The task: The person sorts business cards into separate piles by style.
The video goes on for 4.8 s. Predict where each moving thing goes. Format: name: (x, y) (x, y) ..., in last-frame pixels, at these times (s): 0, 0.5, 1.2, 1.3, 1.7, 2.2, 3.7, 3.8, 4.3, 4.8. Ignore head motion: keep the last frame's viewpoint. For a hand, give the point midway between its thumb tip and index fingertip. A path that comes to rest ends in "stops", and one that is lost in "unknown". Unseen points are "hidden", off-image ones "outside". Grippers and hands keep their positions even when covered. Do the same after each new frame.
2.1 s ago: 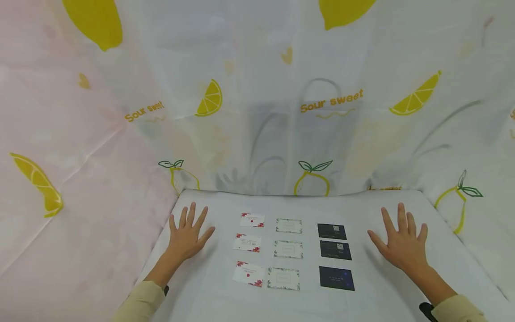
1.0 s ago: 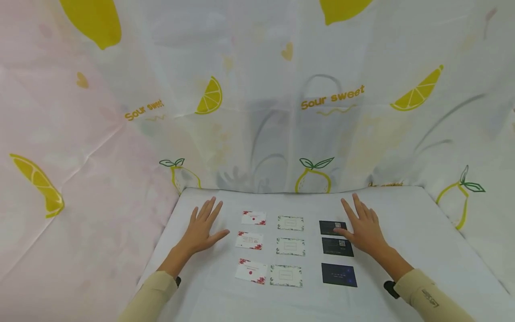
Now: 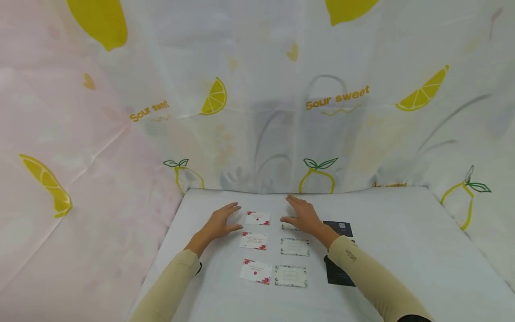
right hand: (280, 210) (261, 215) (259, 219) (259, 220) (258, 219) stops

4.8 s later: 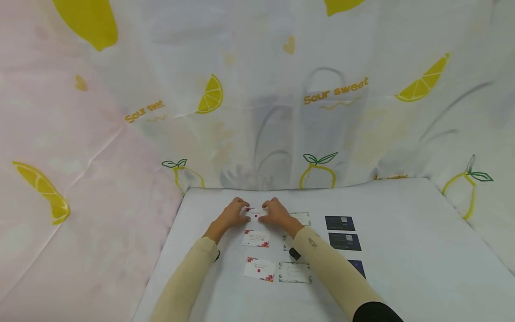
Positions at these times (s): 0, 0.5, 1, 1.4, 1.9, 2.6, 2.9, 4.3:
left hand: (245, 214) (246, 213) (246, 232) (246, 237) (247, 239) (246, 238) (245, 239) (240, 234)
right hand: (256, 215) (257, 216) (259, 226) (258, 237) (258, 241) (256, 240) (255, 236) (251, 232)

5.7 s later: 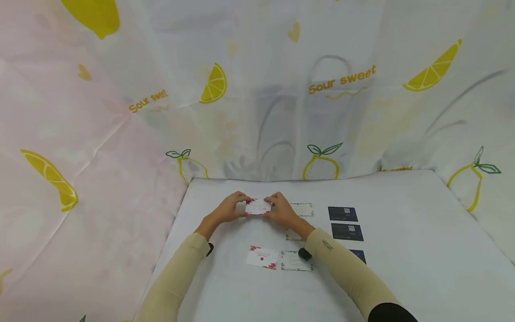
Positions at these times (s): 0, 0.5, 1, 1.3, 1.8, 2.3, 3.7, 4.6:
left hand: (246, 209) (247, 205) (248, 207) (249, 208) (249, 207) (248, 207) (245, 207) (255, 239)
right hand: (259, 208) (260, 206) (261, 207) (262, 208) (262, 207) (262, 207) (264, 204) (262, 231)

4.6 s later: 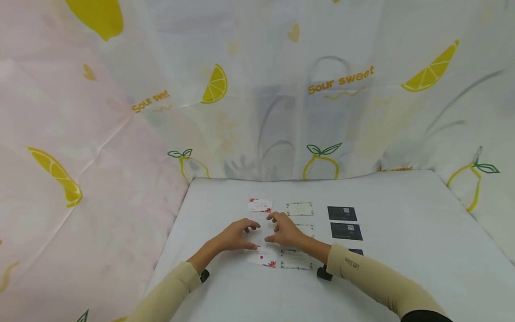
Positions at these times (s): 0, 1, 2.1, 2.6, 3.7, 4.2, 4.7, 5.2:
white floral business card with red seal: (262, 257) (261, 256) (260, 246) (259, 238) (258, 213) (259, 206) stops
left hand: (254, 238) (252, 254) (251, 248) (248, 239) (247, 214) (249, 205) stops
right hand: (261, 229) (263, 257) (263, 242) (261, 236) (259, 215) (261, 206) stops

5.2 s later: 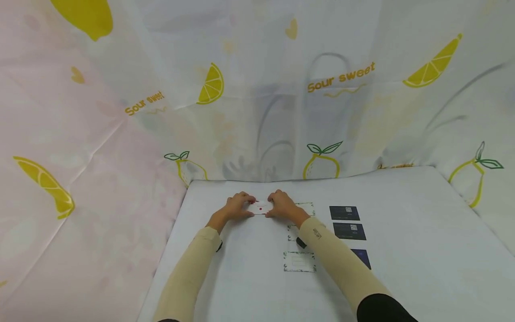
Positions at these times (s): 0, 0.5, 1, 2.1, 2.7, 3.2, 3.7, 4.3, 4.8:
left hand: (251, 209) (250, 208) (250, 208) (249, 206) (252, 206) (264, 214) (272, 212) (281, 206) (294, 208)
right hand: (263, 210) (263, 209) (263, 209) (264, 204) (266, 208) (285, 211) (299, 212) (305, 207) (302, 208)

